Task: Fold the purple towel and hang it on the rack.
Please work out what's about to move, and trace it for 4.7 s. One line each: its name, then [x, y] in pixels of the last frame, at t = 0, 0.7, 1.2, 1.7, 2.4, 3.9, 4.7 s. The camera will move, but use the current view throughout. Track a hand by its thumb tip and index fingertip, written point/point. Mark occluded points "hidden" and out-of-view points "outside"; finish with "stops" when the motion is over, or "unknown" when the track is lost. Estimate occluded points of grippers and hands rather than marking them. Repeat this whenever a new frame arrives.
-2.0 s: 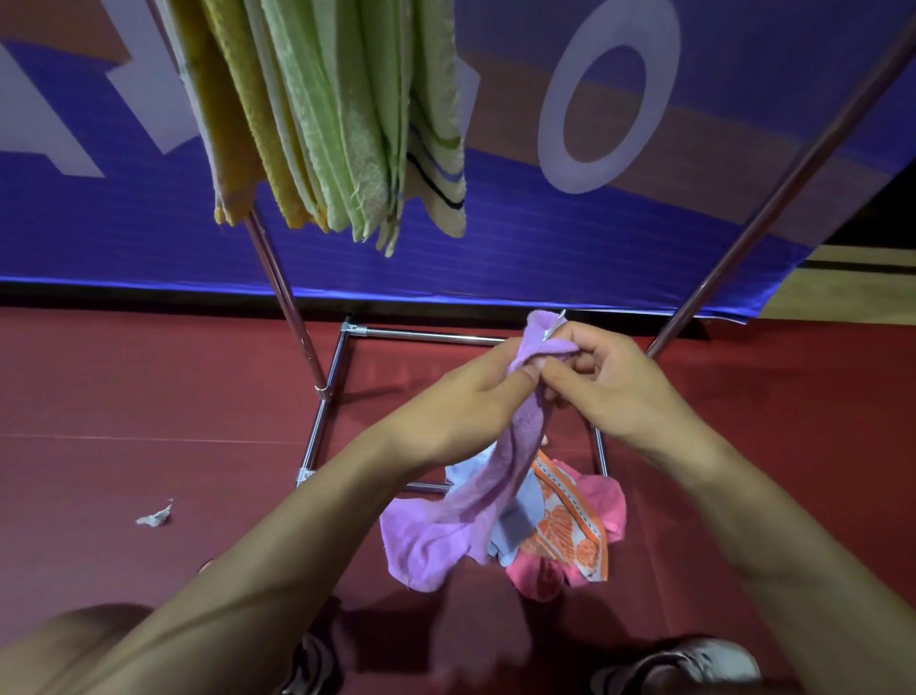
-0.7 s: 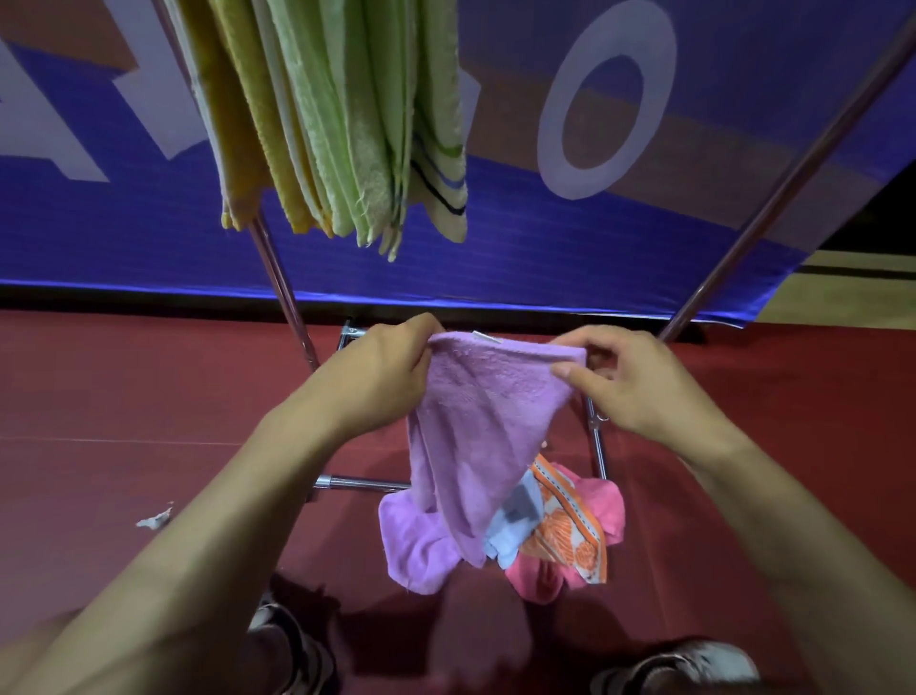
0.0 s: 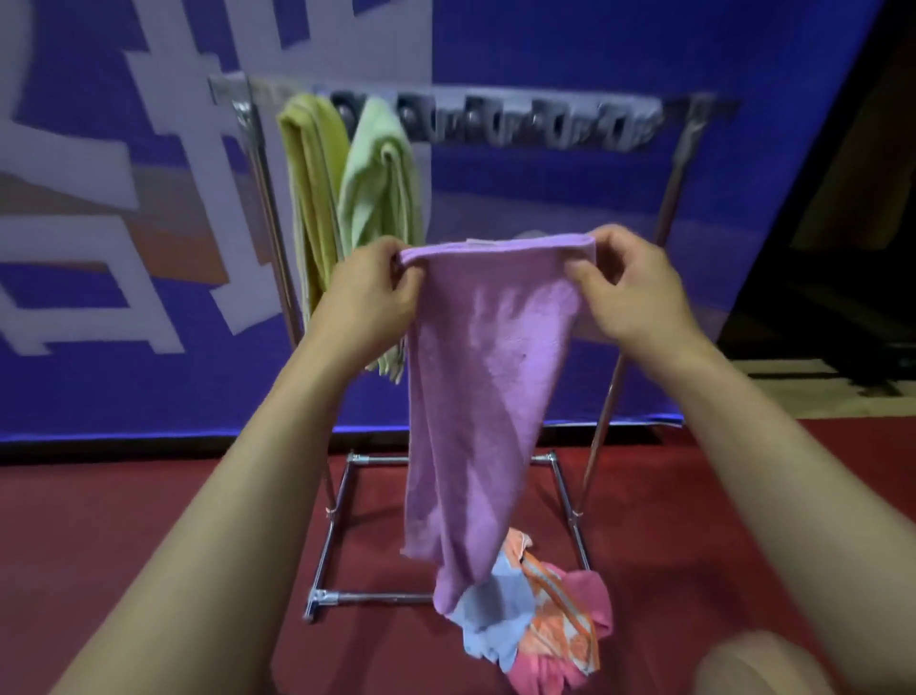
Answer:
purple towel: [479, 394] [578, 430] [546, 457] [531, 510] [509, 502] [475, 563] [482, 482]
left hand: [415, 261]/[416, 266] [481, 118]/[476, 146] [499, 205]/[525, 209] [552, 307]/[573, 283] [518, 316]/[519, 290] [473, 387]/[477, 365] [473, 215]/[480, 175]
right hand: [569, 261]/[572, 262] [700, 78]/[705, 147] [688, 232]/[619, 228] [569, 284]/[561, 279] [581, 277]/[539, 297] [524, 391]/[567, 409] [469, 383]/[446, 351]

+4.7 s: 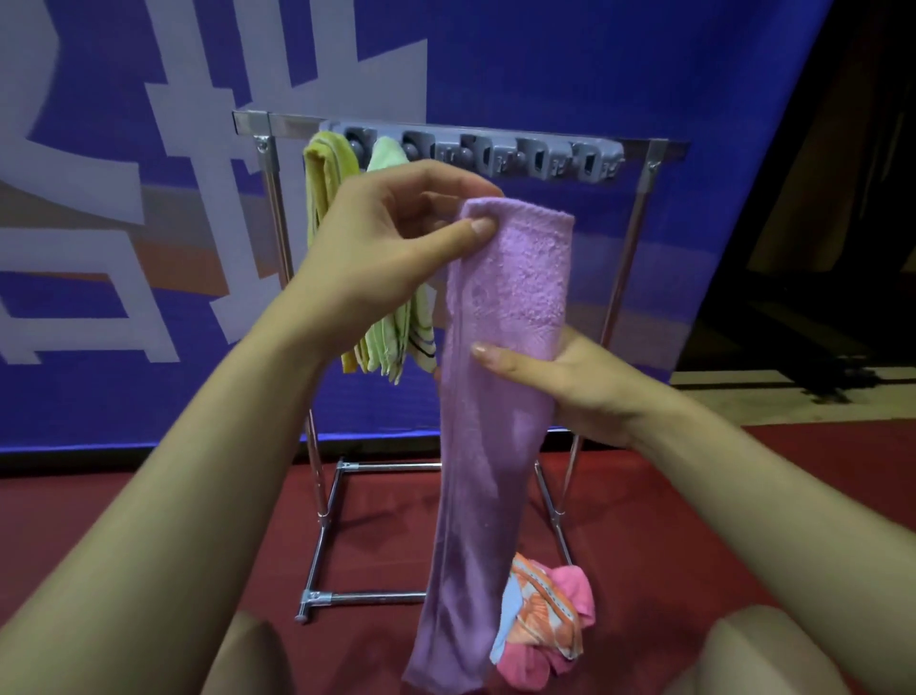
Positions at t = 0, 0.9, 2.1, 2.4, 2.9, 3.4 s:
purple towel: [490, 437] [506, 472] [491, 457] [480, 455] [483, 444] [506, 350]
left hand: [485, 231]/[489, 202] [478, 496]/[511, 506] [401, 413]/[419, 403] [399, 415]/[416, 408] [414, 412]/[429, 404] [363, 394]/[380, 417]
right hand: [479, 361]/[457, 339] [504, 351]/[473, 354] [482, 506]/[466, 499] [502, 510]/[497, 511] [449, 396]/[444, 427] [440, 244]/[467, 272]

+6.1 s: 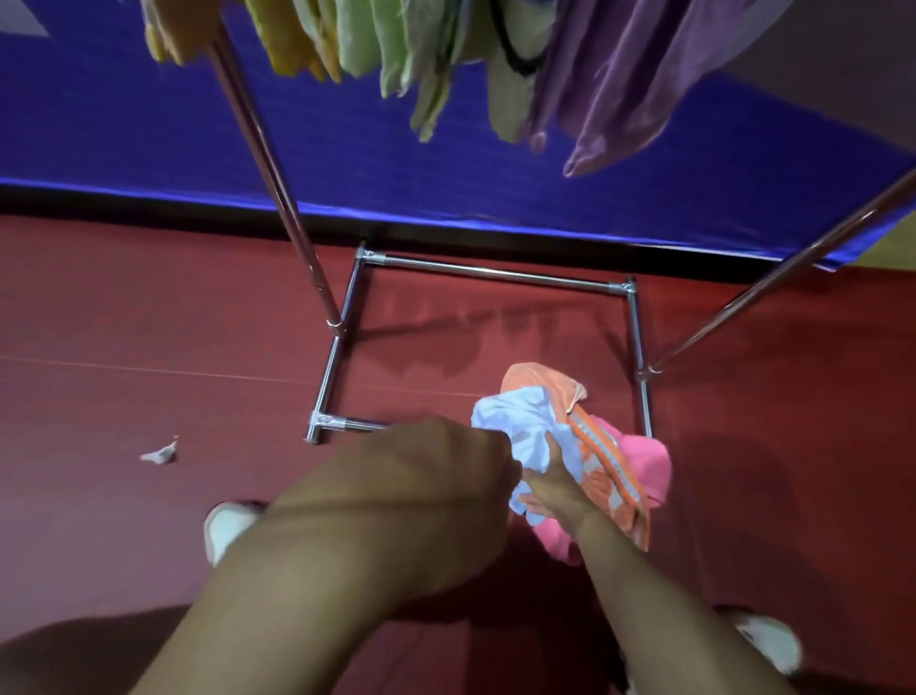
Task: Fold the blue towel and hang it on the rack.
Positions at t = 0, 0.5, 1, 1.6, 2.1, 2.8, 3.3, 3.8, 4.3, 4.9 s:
light blue towel: [527, 427] [524, 442] outside outside outside [857, 687] [803, 634] hidden hidden hidden
right hand: [517, 471]/[541, 432] [537, 456]/[538, 456] [648, 404]/[628, 425] [713, 379]/[696, 363] [822, 301]/[758, 331] [703, 474]/[721, 451] [774, 411]/[773, 351] [769, 416]/[726, 316] [745, 316]/[735, 360] [730, 336]/[714, 376]

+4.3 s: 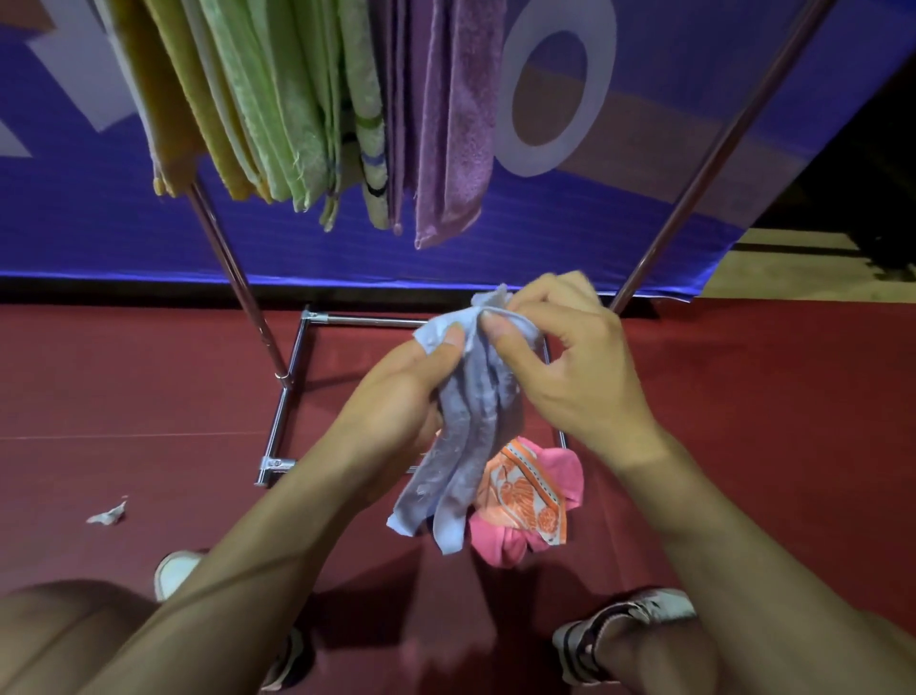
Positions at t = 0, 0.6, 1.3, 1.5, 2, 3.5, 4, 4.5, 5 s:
light blue towel: [467, 423] [471, 433] [473, 438] [481, 422] [473, 444] [472, 452] [470, 454] [411, 411] [499, 540]
left hand: [455, 333]/[496, 333] [479, 339]/[522, 349] [464, 325]/[522, 355] [449, 305]/[506, 337] [489, 336]/[533, 360] [478, 353]/[516, 363] [470, 342]/[503, 376] [339, 236]/[327, 284] outside/[247, 16]
right hand: [489, 312]/[501, 339] [491, 325]/[484, 346] [473, 347]/[455, 329] [485, 321]/[482, 324] [465, 337]/[463, 351] [464, 359]/[465, 361] [467, 357]/[488, 355] [547, 358]/[598, 364] [818, 258]/[824, 204]

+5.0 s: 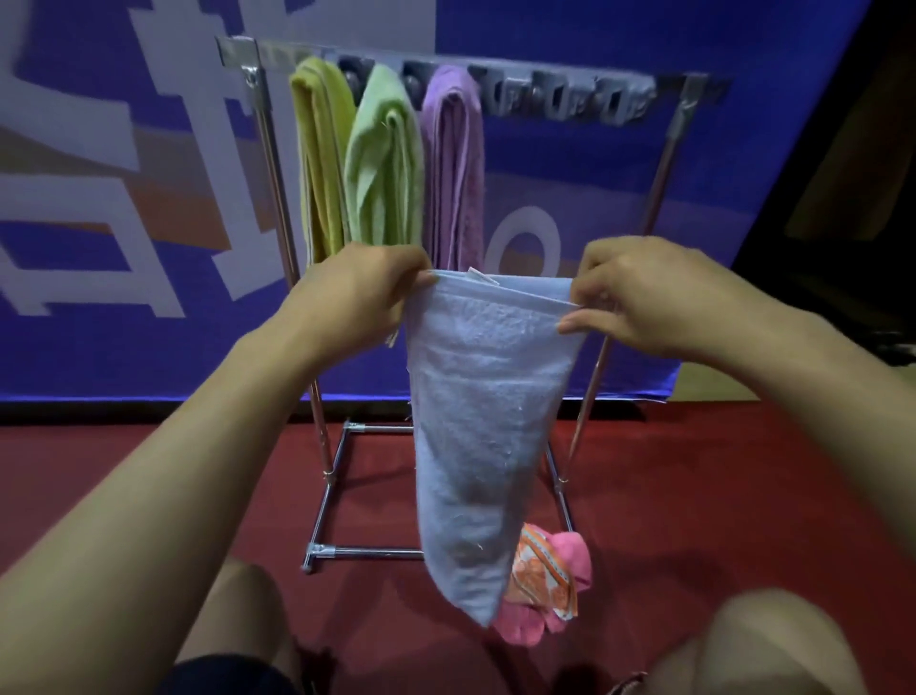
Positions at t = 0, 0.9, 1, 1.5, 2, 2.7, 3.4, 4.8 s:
light blue towel: [479, 423] [473, 466] [475, 441] [494, 453] [521, 444] [482, 421] [547, 395] [457, 480]
left hand: [434, 274]/[422, 289] [442, 262]/[465, 262] [485, 267]/[493, 251] [529, 270]/[528, 248] [519, 282]/[526, 266] [497, 270]/[501, 237] [539, 512]/[556, 491] [460, 424]/[478, 424]
right hand: [553, 327]/[573, 315] [517, 365]/[537, 378] [508, 357]/[538, 369] [532, 268]/[547, 265] [526, 273]/[534, 268] [544, 261]/[546, 289] [570, 129]/[539, 170] [480, 461]/[495, 459]

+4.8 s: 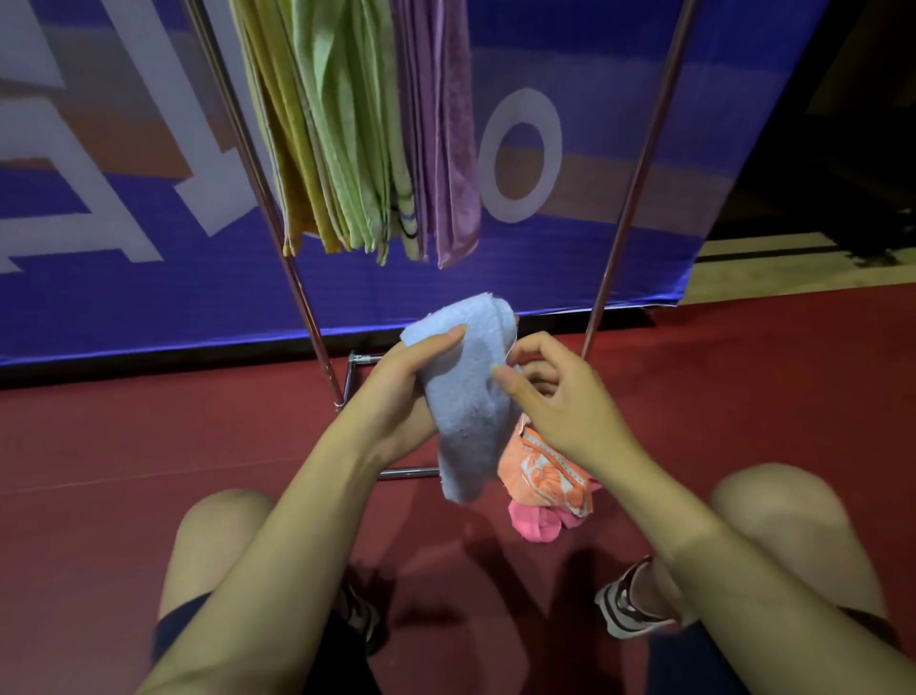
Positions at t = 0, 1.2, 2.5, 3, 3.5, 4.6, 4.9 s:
light blue towel: [467, 394] [464, 400] [485, 410] [488, 425] [497, 378] [530, 25] [514, 45]
left hand: [465, 335]/[484, 335] [436, 318]/[469, 317] [480, 358]/[473, 298] [497, 329]/[504, 317] [502, 283]/[502, 249] [407, 301]/[420, 288] [387, 297]/[403, 286]
right hand: [490, 372]/[505, 369] [477, 310]/[483, 330] [518, 296]/[497, 288] [526, 317]/[514, 291] [514, 294]/[519, 257] outside outside

